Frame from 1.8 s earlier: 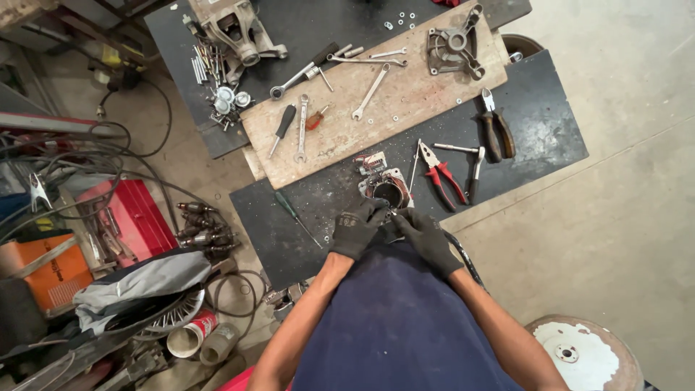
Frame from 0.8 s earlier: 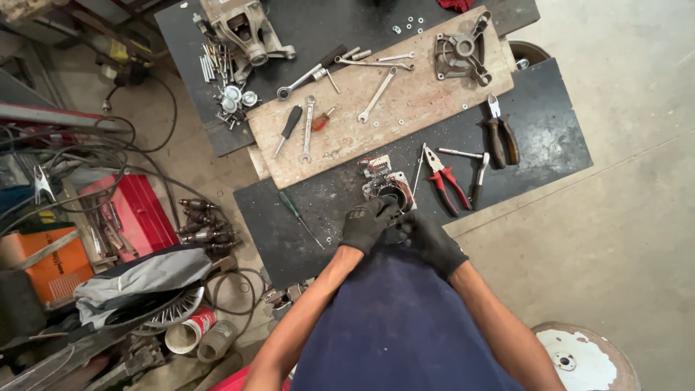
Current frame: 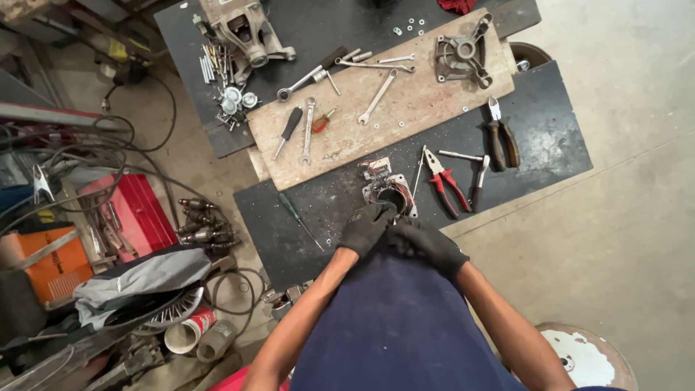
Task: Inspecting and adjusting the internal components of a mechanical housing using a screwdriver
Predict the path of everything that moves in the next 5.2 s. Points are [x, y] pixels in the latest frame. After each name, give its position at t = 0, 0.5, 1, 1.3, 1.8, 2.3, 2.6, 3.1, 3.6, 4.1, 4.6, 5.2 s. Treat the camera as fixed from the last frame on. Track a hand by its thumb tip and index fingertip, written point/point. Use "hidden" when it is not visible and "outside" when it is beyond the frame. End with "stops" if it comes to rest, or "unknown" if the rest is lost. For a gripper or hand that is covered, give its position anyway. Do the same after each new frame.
left hand: [397, 207]/[393, 205] [393, 220]/[393, 224] [391, 219]/[390, 221] [389, 217]/[383, 219] [389, 217]/[387, 220] [400, 230]/[402, 227] [400, 231]/[401, 228] [403, 234]/[399, 233] [400, 223]/[399, 214] [396, 219]/[399, 214] [408, 208]/[403, 205] [326, 181]/[327, 183]
right hand: [393, 228]/[395, 237] [444, 185]/[450, 181] [397, 223]/[391, 217] [395, 229]/[391, 222] [398, 227]/[407, 221] [395, 225]/[401, 231] [395, 223]/[401, 229] [412, 228]/[415, 234] [396, 239]/[393, 242] [394, 236]/[392, 233] [397, 227]/[400, 224] [410, 220]/[415, 218]

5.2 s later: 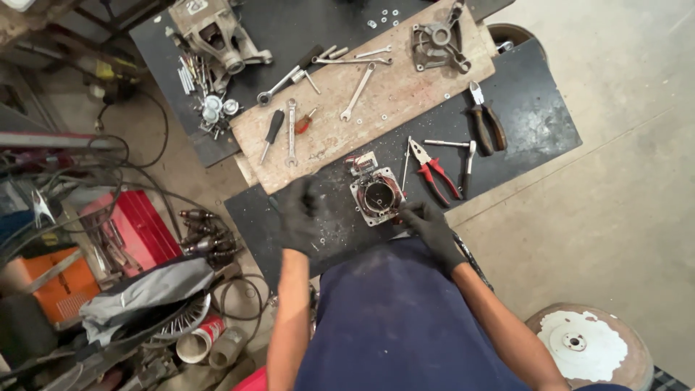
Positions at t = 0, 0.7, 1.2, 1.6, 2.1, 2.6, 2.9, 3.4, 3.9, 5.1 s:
left hand: [311, 179]/[312, 181] [361, 182]/[356, 177] [367, 183]/[363, 182] [365, 185]/[360, 183] [378, 184]/[372, 180] [383, 181]/[370, 181] [374, 186]/[370, 176] [380, 177]/[375, 173] [379, 177]/[375, 172] [379, 167]/[341, 177]
right hand: [398, 211]/[404, 208] [405, 165]/[410, 160] [465, 160]/[470, 156] [445, 168]/[450, 164] [452, 170]/[456, 166] [454, 168]/[463, 160] [421, 185]/[426, 183] [399, 203]/[402, 188] [398, 198]/[398, 185] [384, 168]/[379, 164]

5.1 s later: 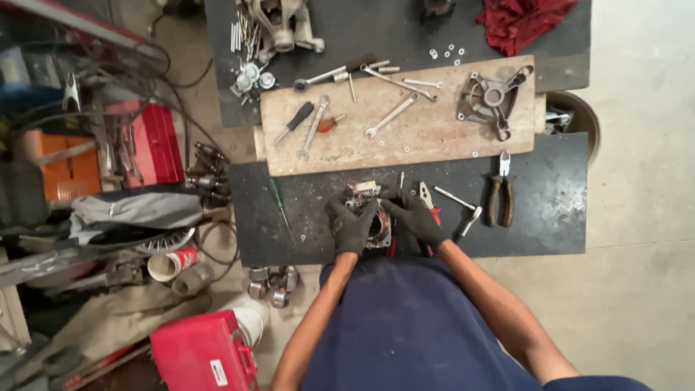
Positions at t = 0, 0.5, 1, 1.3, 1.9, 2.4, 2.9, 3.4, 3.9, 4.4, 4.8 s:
long red-handled screwdriver: [396, 215] [396, 215] [396, 215] [396, 219] [387, 224] [401, 235] [397, 252] [396, 243] [401, 254] [420, 229] [425, 231]
left hand: [376, 203]/[339, 195] [351, 207]/[345, 202] [327, 216]/[324, 219] [332, 212]/[332, 207] [377, 203]/[374, 197] [395, 206]/[389, 190] [394, 201]/[391, 187] [394, 203]/[390, 183] [388, 205]/[385, 195] [332, 196]/[329, 193] [338, 204]/[336, 199]
right hand: [381, 205]/[379, 198] [377, 208]/[380, 201] [392, 207]/[395, 199] [384, 238]/[397, 235] [350, 257]/[373, 238] [392, 256]/[404, 249] [400, 283]/[405, 261] [395, 270]/[398, 249] [401, 270]/[404, 250] [420, 253]/[426, 238] [432, 248]/[433, 234]

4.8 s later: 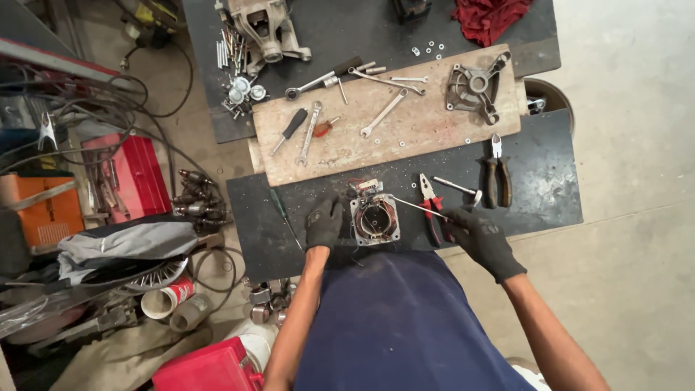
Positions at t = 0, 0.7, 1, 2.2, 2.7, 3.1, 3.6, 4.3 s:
long red-handled screwdriver: [434, 213] [426, 194] [427, 193] [427, 214] [429, 218] [429, 223] stops
left hand: [342, 201]/[340, 197] [374, 203]/[371, 195] [375, 204]/[372, 197] [376, 203]/[373, 198] [381, 214]/[378, 202] [382, 208]/[380, 202] stops
right hand: [444, 228]/[442, 215] [446, 201]/[440, 192] [448, 197]/[433, 193] [445, 228]/[433, 216] [442, 230]/[434, 219] [438, 235]/[430, 222] stops

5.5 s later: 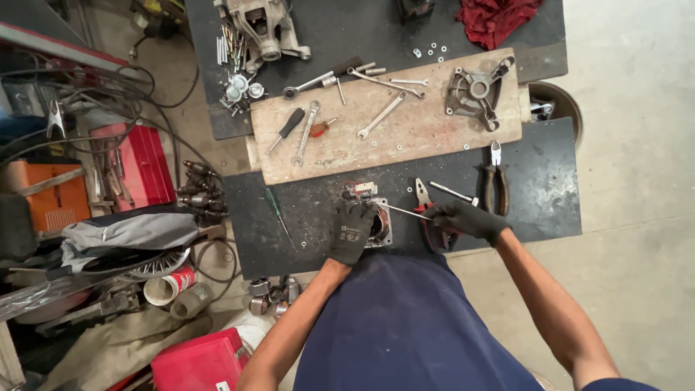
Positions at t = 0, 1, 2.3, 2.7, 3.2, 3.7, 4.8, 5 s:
left hand: [374, 214]/[376, 203] [372, 199]/[354, 204] [352, 210]/[351, 204] [364, 202]/[362, 197] [357, 202]/[357, 197] [348, 208]/[354, 204] [352, 215]/[351, 205] [353, 210]/[352, 200]
right hand: [437, 221]/[427, 219] [444, 220]/[438, 213] [372, 226]/[384, 222] [375, 224]/[389, 224] [361, 205]/[368, 213] [358, 203]/[364, 212] [348, 201]/[364, 202] [356, 201]/[366, 205]

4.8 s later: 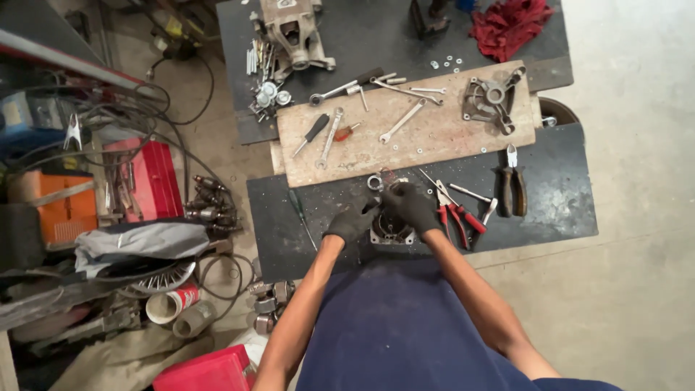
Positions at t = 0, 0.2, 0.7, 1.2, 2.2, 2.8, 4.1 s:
left hand: [382, 209]/[377, 202] [382, 204]/[378, 197] [386, 205]/[383, 196] [395, 206]/[392, 195] [391, 203]/[388, 199] [381, 202]/[373, 196] [387, 197]/[382, 195]
right hand: [378, 195]/[391, 198] [385, 196]/[393, 202] [389, 189]/[392, 193] [395, 209]/[398, 205] [391, 208]/[399, 192] [388, 205]/[393, 199] [390, 202]/[392, 200]

